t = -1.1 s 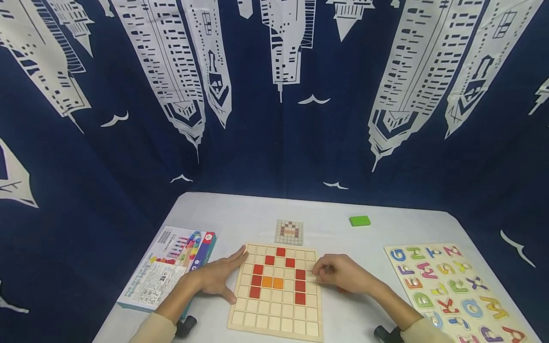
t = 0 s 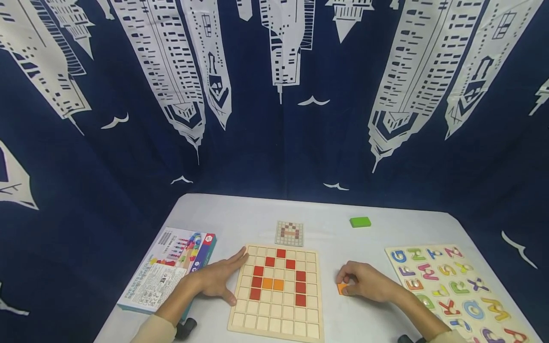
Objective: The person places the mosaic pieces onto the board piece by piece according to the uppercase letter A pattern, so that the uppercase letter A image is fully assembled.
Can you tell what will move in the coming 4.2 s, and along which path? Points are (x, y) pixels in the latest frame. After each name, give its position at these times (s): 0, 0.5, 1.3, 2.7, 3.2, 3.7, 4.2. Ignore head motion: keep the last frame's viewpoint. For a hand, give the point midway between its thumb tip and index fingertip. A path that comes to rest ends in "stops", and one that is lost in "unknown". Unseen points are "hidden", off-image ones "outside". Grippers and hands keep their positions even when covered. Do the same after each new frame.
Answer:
orange square mosaic tile: (342, 288) (342, 288) (337, 287) (305, 283) (297, 282) (290, 285) hidden
right hand: (347, 288) (347, 288) (341, 284) (309, 279) (301, 279) (294, 280) unknown

